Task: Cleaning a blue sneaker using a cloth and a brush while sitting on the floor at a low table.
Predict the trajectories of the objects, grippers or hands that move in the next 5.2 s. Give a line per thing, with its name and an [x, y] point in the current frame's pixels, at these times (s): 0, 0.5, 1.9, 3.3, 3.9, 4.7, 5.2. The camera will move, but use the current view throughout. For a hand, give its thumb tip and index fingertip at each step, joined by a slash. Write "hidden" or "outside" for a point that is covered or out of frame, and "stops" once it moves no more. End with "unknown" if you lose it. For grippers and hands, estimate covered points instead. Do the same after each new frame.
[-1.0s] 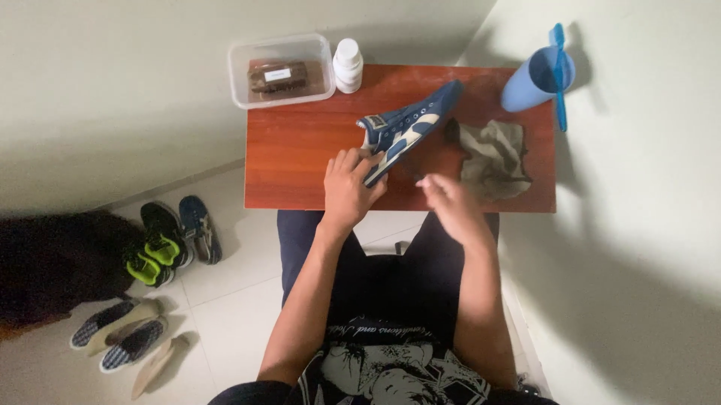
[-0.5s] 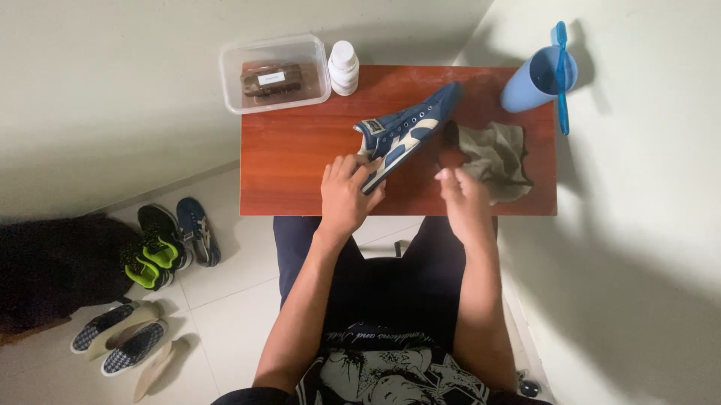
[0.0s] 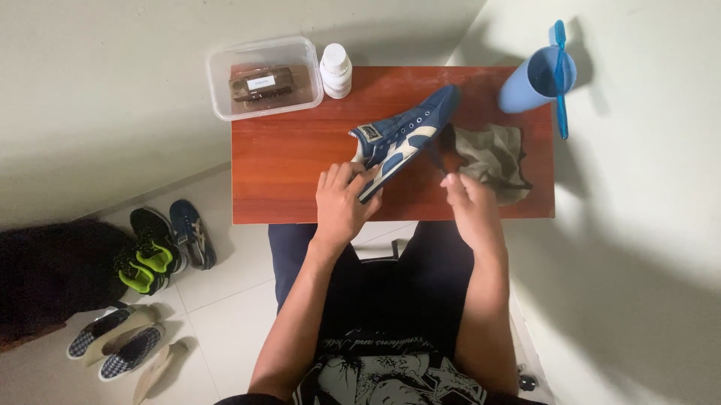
small black brush: [440, 166] [439, 167] [430, 173] [415, 180] [412, 186] [431, 174] [410, 184]
right hand: [450, 176]/[442, 187] [450, 174]/[443, 186] [441, 180]/[441, 199] [427, 187]/[430, 208] [421, 187]/[421, 205] [439, 182]/[440, 197] [423, 190]/[428, 201]

